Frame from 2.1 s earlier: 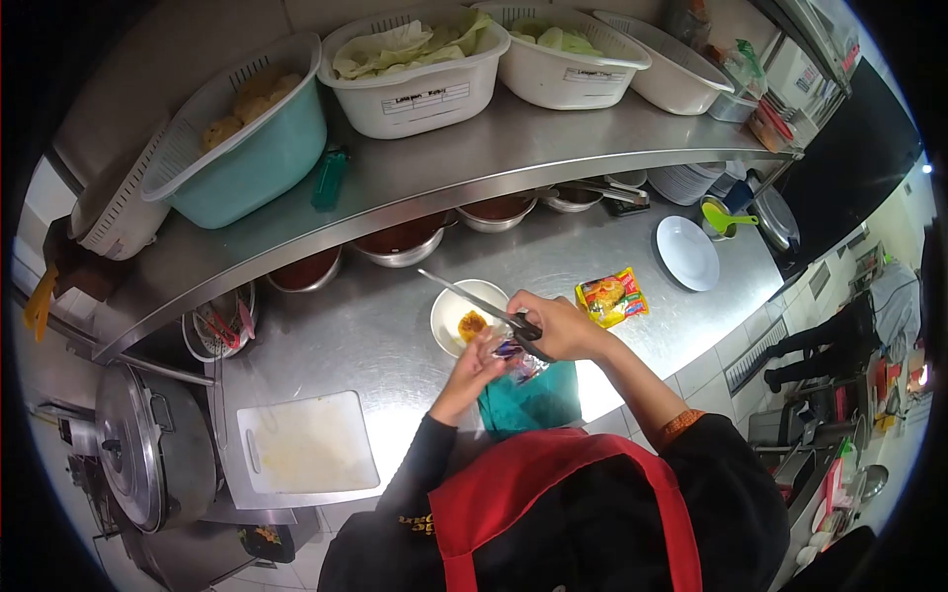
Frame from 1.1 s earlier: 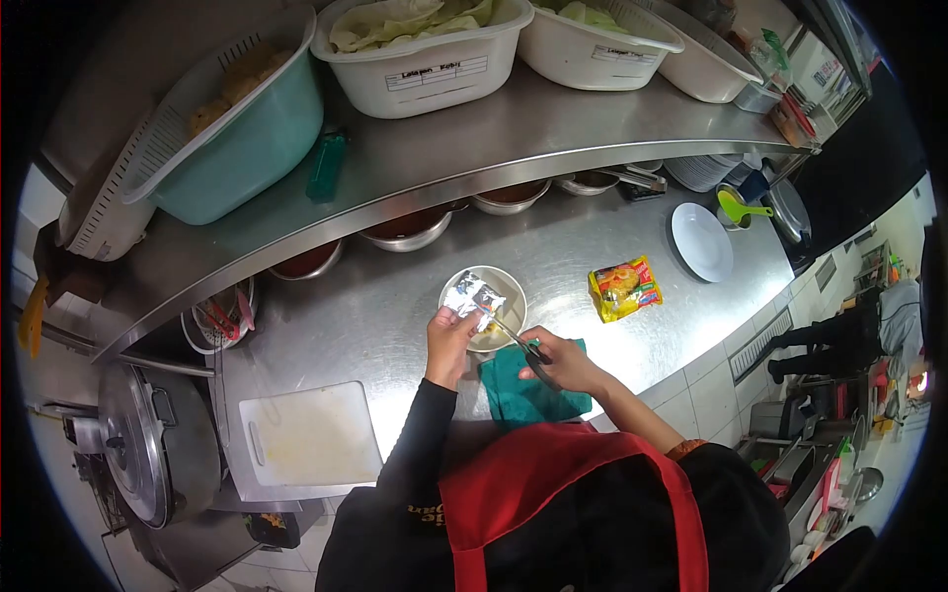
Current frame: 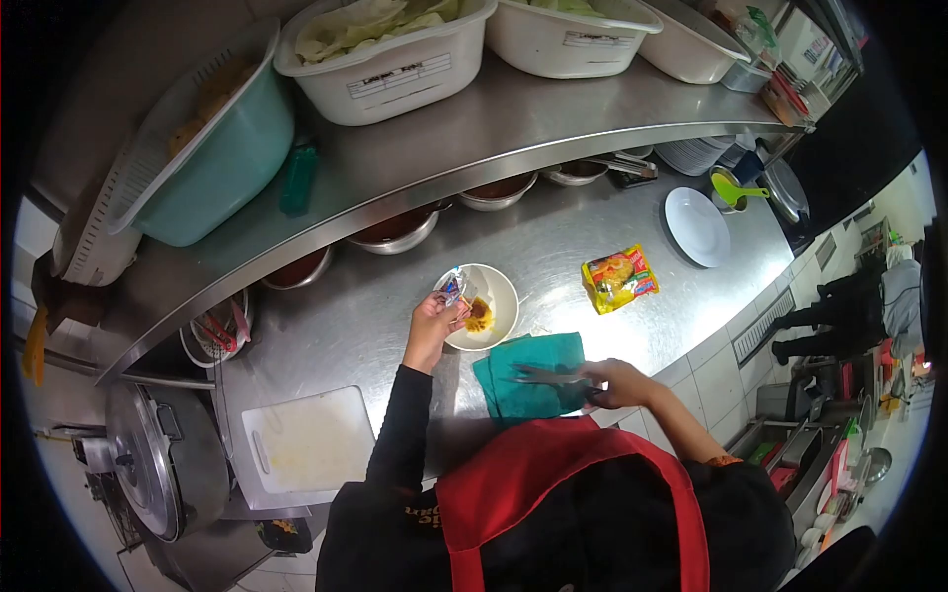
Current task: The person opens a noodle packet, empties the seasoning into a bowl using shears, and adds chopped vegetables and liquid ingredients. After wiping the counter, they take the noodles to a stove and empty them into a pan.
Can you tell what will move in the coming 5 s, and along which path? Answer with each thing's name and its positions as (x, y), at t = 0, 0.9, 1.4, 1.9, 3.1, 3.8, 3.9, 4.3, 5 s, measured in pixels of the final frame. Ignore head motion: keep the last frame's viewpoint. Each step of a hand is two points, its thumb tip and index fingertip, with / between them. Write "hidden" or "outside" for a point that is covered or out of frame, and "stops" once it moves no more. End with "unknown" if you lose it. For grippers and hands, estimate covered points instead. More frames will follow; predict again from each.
silver foil seasoning sachet: (452, 292) (472, 299) stops
right hand: (586, 400)/(575, 377) (498, 301)/(498, 294) (490, 301)/(491, 295) (490, 299)/(490, 296) (486, 297)/(487, 298) (488, 302)/(477, 283) (489, 300)/(479, 284) (487, 301)/(487, 299) (498, 293)/(499, 291)

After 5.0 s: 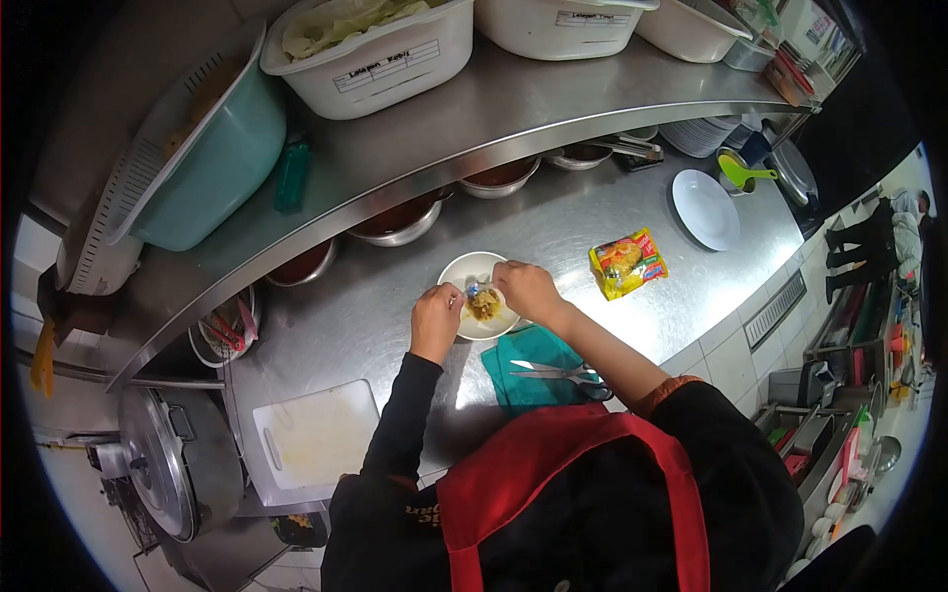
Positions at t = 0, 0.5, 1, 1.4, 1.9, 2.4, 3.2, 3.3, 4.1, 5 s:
silver foil seasoning sachet: (478, 287) (493, 273) (485, 287) (491, 292) (493, 321) outside (288, 559) (284, 549) (258, 556) outside
left hand: (458, 298)/(454, 294) (448, 298)/(448, 299) (469, 290)/(466, 287) (471, 293)/(472, 283) (483, 290)/(480, 290) (385, 472)/(364, 463) outside outside outside outside
right hand: (503, 282)/(504, 280) (517, 273)/(516, 266) (501, 283)/(501, 280) (493, 284)/(495, 283) (501, 271)/(504, 267) (387, 454)/(385, 453) (297, 534)/(299, 534) (297, 525)/(300, 525) (288, 543)/(288, 536) outside/(328, 587)

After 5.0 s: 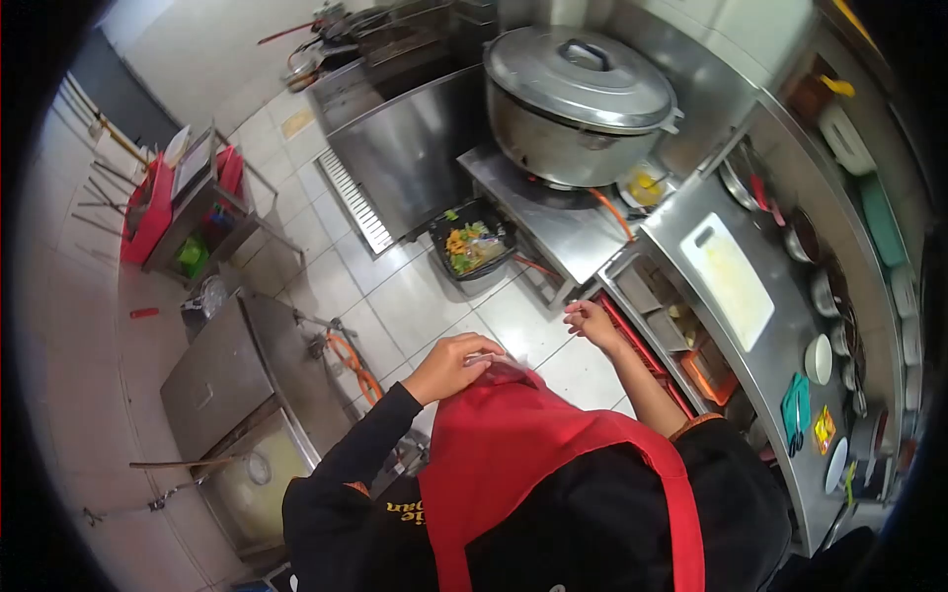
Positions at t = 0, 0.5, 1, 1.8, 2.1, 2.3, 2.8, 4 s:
clear plastic bag: (496, 364) (731, 393) (803, 378) (828, 325) (812, 327) (812, 321) (825, 329) (848, 321)
red chili pepper: hidden (727, 421) (802, 407) (837, 351) (818, 323) hidden hidden (843, 314)
red chili pepper: hidden hidden (790, 404) (825, 363) hidden hidden hidden hidden
left hand: (489, 363)/(500, 352) (740, 379)/(756, 347) (810, 351)/(810, 345) (818, 302)/(816, 303) (807, 322)/(806, 316) (812, 326)/(811, 322) (821, 324)/(823, 320) (839, 353)/(847, 348)
right hand: (569, 318)/(566, 311) (727, 421)/(721, 403) (800, 409)/(802, 407) (837, 362)/(841, 359) (817, 340)/(822, 336) (808, 331)/(808, 334) (829, 346)/(832, 334) (854, 347)/(842, 334)

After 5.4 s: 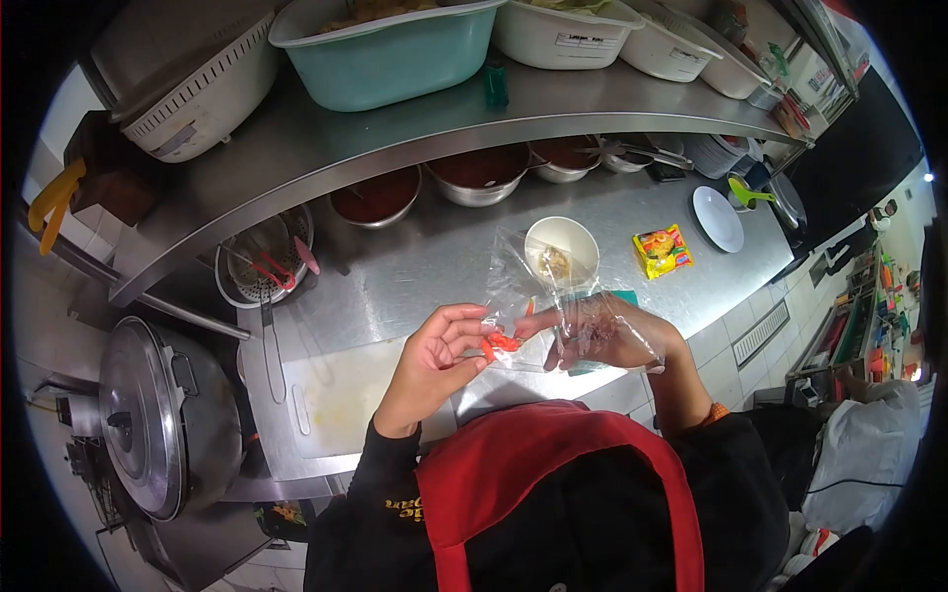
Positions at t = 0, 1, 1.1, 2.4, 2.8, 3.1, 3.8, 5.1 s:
black-handled kitchen scissors: (630, 332) (630, 332) (630, 332) (630, 332) (624, 333) (625, 332) (601, 284) (591, 286)
clear plastic bag: (563, 303) (559, 303) (556, 300) (460, 320) stops
red chili pepper: (490, 346) (483, 342) (484, 339) (551, 316) (546, 274) (557, 254) (558, 252) (552, 264)
red chili pepper: (507, 342) (536, 340) (537, 338) (442, 325) stops
left hand: (484, 363)/(483, 311) (483, 345)/(477, 319) (482, 341)/(477, 318) (556, 322)/(557, 312) (549, 277)/(543, 268) (561, 260)/(557, 253) (560, 256)/(559, 249) (555, 266)/(554, 265)
right hand: (563, 367)/(522, 331) (564, 345)/(563, 340) (565, 344)/(566, 338) (569, 352)/(570, 344) (637, 349)/(630, 330) (642, 342)/(634, 327) (601, 317)/(605, 296) (590, 313)/(588, 301)

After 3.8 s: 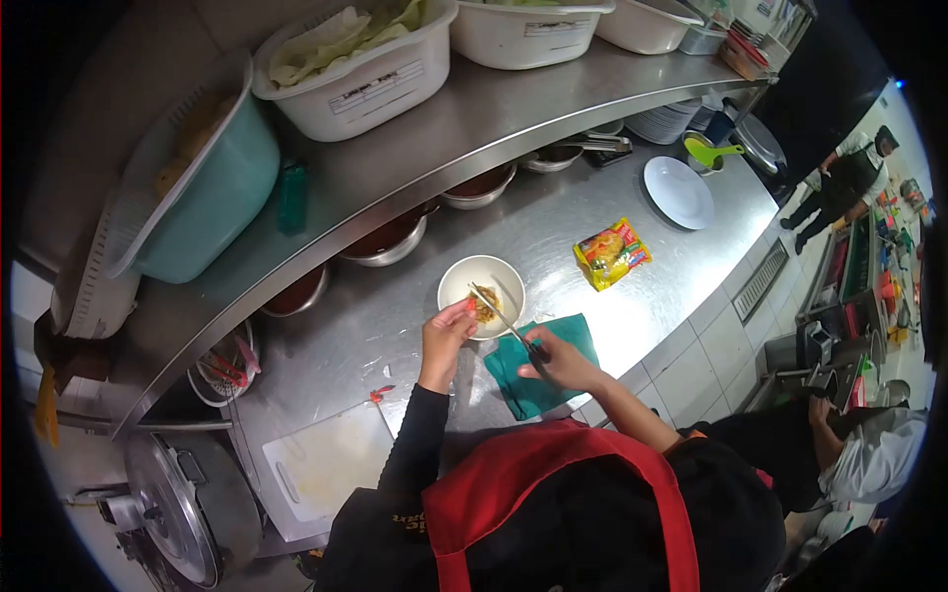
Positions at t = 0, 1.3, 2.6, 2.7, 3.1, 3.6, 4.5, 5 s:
right hand: (522, 375)/(530, 343) (507, 374)/(513, 351) (505, 370)/(512, 354) stops

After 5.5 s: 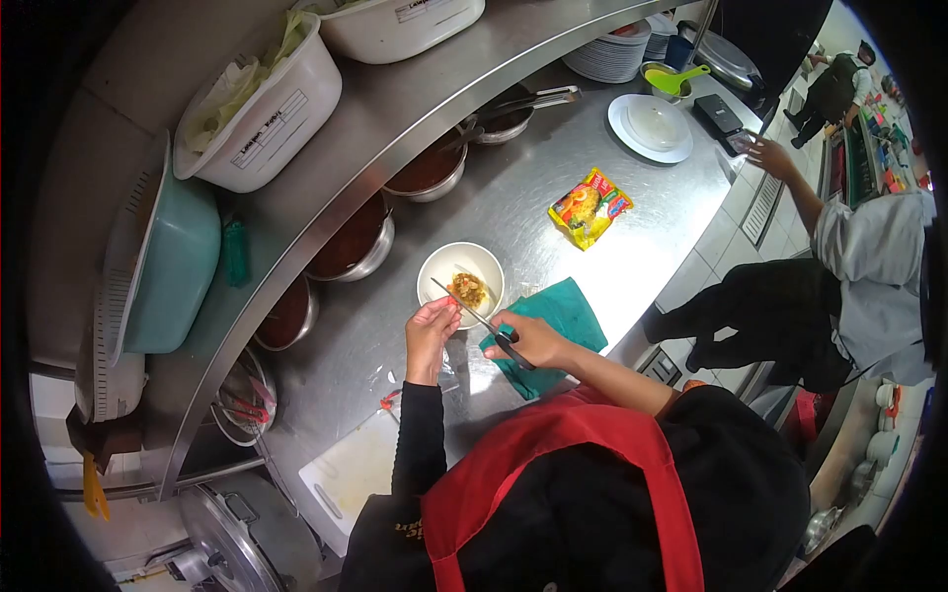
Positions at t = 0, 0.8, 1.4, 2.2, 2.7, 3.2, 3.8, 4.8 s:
left hand: (450, 306)/(451, 300) (448, 307)/(448, 305) (450, 305)/(451, 305) (449, 310)/(449, 306) (451, 306)/(451, 305) (449, 306)/(449, 304) (449, 307)/(450, 307) (447, 338)/(447, 335)
right hand: (486, 357)/(495, 330) (488, 360)/(496, 336) (487, 362)/(497, 338) (488, 361)/(498, 340) (489, 361)/(499, 339) (486, 361)/(496, 341) (487, 361)/(498, 342) (499, 329)/(498, 329)

